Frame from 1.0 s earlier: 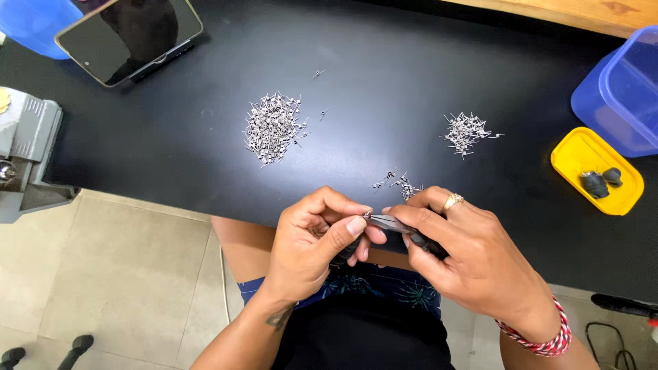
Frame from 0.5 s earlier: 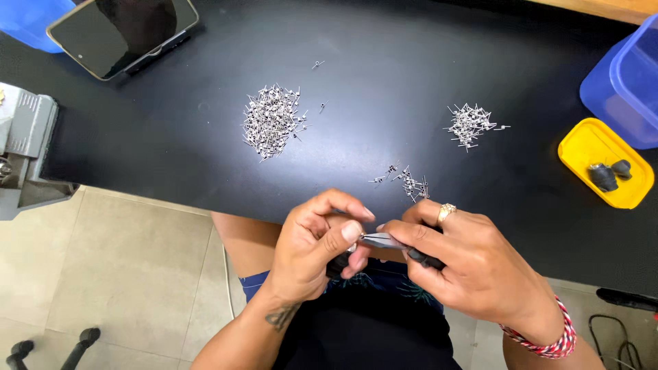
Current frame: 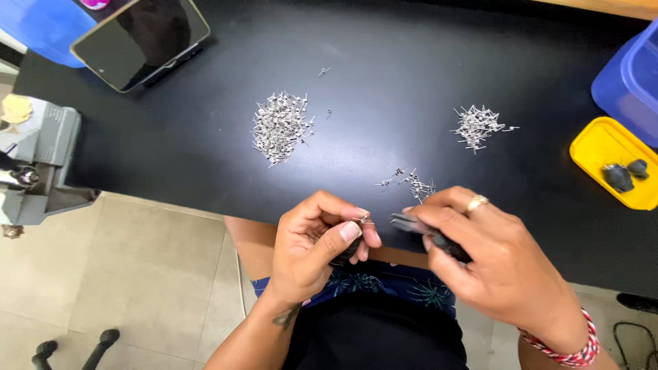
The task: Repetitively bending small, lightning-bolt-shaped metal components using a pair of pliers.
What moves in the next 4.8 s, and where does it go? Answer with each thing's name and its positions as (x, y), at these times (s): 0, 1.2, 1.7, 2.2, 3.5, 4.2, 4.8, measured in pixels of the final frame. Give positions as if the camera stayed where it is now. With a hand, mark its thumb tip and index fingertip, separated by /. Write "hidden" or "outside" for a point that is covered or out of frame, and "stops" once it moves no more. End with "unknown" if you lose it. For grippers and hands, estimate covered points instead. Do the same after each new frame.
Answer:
black-handled pliers: (432, 233) (482, 196) (452, 221) (440, 224) (440, 242) (425, 245) (472, 208)
black holder tool with brass tip: (347, 250) (380, 224) (372, 239) (369, 245) (375, 251) hidden hidden
small lightning-bolt metal component: (365, 220) (426, 212) (399, 199) (396, 201) (396, 223) (383, 233) hidden
left hand: (355, 226)/(358, 220) (417, 217)/(420, 214) (391, 203)/(398, 203) (394, 216)/(407, 198) (386, 227)/(390, 224) (377, 234)/(378, 232) (277, 147)/(259, 167)
right hand: (434, 235)/(411, 216) (439, 210)/(458, 199) (445, 223)/(428, 204) (437, 229)/(424, 210) (443, 245)/(420, 228) (428, 239)/(408, 225) (464, 210)/(461, 204)

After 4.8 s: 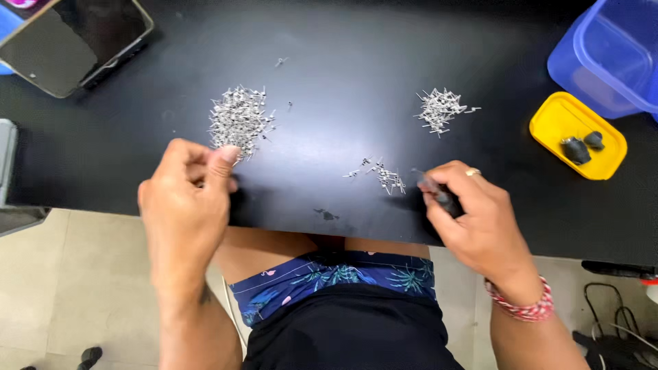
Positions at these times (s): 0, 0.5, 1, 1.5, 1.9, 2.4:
black-handled pliers: (438, 193) (457, 180) (460, 199) (425, 220) (402, 213) (400, 222)
black holder tool with brass tip: hidden (318, 207) (365, 234) (337, 233) (336, 235) (320, 221)
small lightning-bolt metal component: hidden (413, 195) (404, 219) (353, 192) (356, 196) (352, 201)
left hand: (233, 146)/(216, 169) (333, 206)/(344, 190) (396, 227)/(394, 213) (346, 199)/(352, 196) (346, 201)/(354, 200) (353, 210)/(343, 199)
right hand: (431, 196)/(428, 190) (417, 193)/(436, 183) (413, 221)/(435, 205) (412, 223)/(404, 210) (403, 215)/(380, 195) (401, 228)/(383, 204)

